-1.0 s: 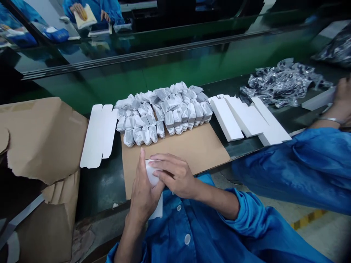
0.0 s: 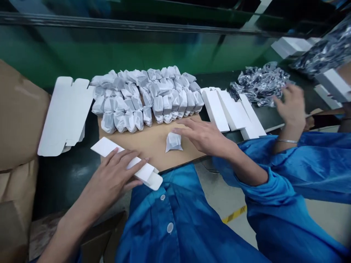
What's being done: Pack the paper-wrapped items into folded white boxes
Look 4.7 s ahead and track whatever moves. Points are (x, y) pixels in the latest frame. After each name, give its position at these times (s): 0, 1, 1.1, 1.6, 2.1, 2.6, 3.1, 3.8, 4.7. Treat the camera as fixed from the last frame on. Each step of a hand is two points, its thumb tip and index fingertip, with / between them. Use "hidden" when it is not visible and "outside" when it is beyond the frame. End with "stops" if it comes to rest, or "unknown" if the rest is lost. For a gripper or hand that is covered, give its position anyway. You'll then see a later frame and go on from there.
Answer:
white carton box: (126, 162) (122, 162) (118, 164) (115, 166) (115, 168) (113, 170) (111, 171) (199, 128) (227, 106)
paper-wrapped item: (174, 142) (171, 166) (165, 158) (158, 157) (159, 158) (156, 160) hidden hidden hidden
left hand: (142, 178)/(148, 160) (147, 167)/(158, 170) (147, 167)/(156, 170) (146, 168)/(157, 170) (144, 168)/(157, 169) (146, 170)/(156, 171) (140, 167)/(146, 166) (217, 138)/(197, 119) (239, 101)/(221, 96)
right hand: (185, 137)/(168, 135) (176, 167)/(167, 158) (170, 162)/(162, 155) (164, 163)/(152, 160) (165, 165)/(160, 158) (160, 166)/(153, 157) (148, 168)/(145, 152) (264, 103)/(268, 88) (265, 121)/(263, 113)

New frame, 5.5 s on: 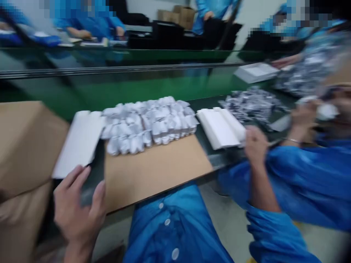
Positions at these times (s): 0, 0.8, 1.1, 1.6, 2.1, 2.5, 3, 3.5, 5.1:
white carton box: (80, 142) (134, 164) (143, 175) (156, 180) (132, 177) (141, 192) (144, 194) (147, 193) (120, 185)
left hand: (106, 183)/(89, 166) (131, 209)/(83, 185) (117, 174)/(120, 174) (125, 179)/(132, 176) (144, 172)/(113, 158) (150, 184)/(142, 172) (155, 182)/(128, 159) (145, 173)/(131, 164) (143, 186)/(158, 186)
right hand: (251, 130)/(244, 127) (128, 175)/(129, 168) (153, 184)/(148, 159) (160, 179)/(151, 168) (138, 203)/(137, 168) (153, 148)/(147, 149) (142, 170)/(139, 170) (149, 165)/(142, 149) (161, 178)/(154, 162)

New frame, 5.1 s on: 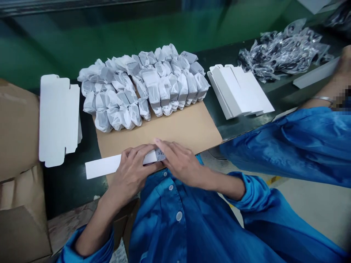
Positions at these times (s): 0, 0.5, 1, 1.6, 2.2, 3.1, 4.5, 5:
white carton box: (120, 164) (114, 166) (133, 150) (264, 87) (265, 85) (265, 85) hidden hidden
white carton box: (58, 119) (58, 119) (58, 119) (61, 111) (133, 143) (165, 152) (142, 177) (139, 183)
left hand: (146, 164)/(162, 163) (147, 157)/(152, 153) (147, 157)/(114, 131) (80, 132)/(69, 121) (140, 177)/(101, 163) (139, 163)/(140, 151) (150, 166)/(140, 156) (154, 168)/(121, 144)
right hand: (165, 155)/(154, 138) (159, 160)/(149, 138) (156, 181)/(160, 145) (275, 84)/(273, 85) (153, 132)/(145, 129) (166, 166)/(151, 144) (138, 132)/(143, 142) (135, 165)/(127, 165)

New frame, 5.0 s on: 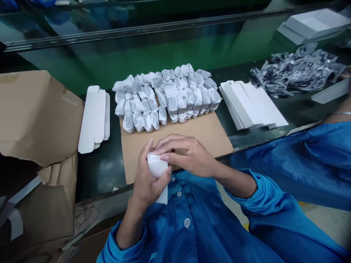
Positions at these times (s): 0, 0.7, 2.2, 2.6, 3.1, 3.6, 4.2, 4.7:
white carton box: (159, 175) (144, 160) (137, 155) (138, 159) (140, 161) (138, 164) stops
paper-wrapped item: hidden hidden (205, 134) (200, 146) (178, 153) (175, 156) (170, 156) (173, 154)
paper-wrapped item: hidden hidden (163, 130) (164, 138) stops
left hand: (171, 165)/(149, 141) (121, 139)/(115, 137) (167, 139)/(170, 134) (155, 170)/(157, 149) (162, 162)/(161, 150) (162, 162)/(160, 152) (159, 163)/(161, 153) (151, 167)/(170, 161)
right hand: (160, 158)/(153, 157) (179, 132)/(162, 125) (204, 139)/(199, 130) (203, 152)/(195, 142) (182, 159)/(179, 148) (179, 160)/(173, 145) (172, 154)/(168, 137) (175, 150)/(170, 139)

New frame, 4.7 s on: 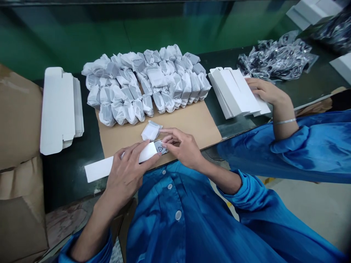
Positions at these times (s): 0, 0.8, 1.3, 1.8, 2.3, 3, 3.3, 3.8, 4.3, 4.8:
white carton box: (121, 162) (120, 162) (194, 115) (306, 43) (252, 91) hidden hidden hidden hidden hidden
white carton box: (57, 110) (57, 110) (57, 110) (57, 110) (57, 110) (81, 93) (145, 159) (157, 156) (157, 120) (138, 170)
right hand: (163, 143)/(157, 131) (160, 150)/(153, 134) (156, 154)/(156, 119) (302, 78)/(298, 68) (271, 85)/(273, 78) (98, 142)/(103, 114) (166, 165)/(160, 158) (167, 164)/(152, 143) (174, 136)/(170, 114) (150, 163)/(138, 150)

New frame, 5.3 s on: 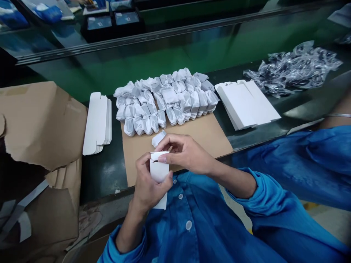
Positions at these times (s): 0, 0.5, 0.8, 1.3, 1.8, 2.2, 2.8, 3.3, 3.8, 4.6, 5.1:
white carton box: (160, 178) (157, 184) (157, 189) (142, 165) (140, 162) (136, 161) (133, 167) (229, 118) (264, 101) stops
flat white carton blank: (95, 123) (95, 123) (95, 123) (95, 123) (95, 123) (95, 123) (95, 123) (95, 123) (93, 120) (150, 137) (154, 163)
paper-wrapped item: (159, 139) (159, 139) (159, 139) (162, 139) (191, 142) (171, 156) hidden hidden hidden hidden hidden
left hand: (169, 169)/(154, 154) (169, 180)/(149, 160) (168, 186)/(156, 167) (120, 151)/(107, 150) (150, 166)/(171, 160) (154, 166)/(168, 168) (155, 167)/(168, 166) unknown
right hand: (156, 160)/(156, 153) (160, 178)/(152, 173) (159, 185)/(153, 183) (163, 146)/(160, 148) (195, 148)/(190, 138) (175, 160)/(168, 151) (168, 163)/(163, 140) (271, 94)/(272, 67) (264, 70)/(253, 63) (139, 145)/(136, 139) (167, 171)/(160, 145)

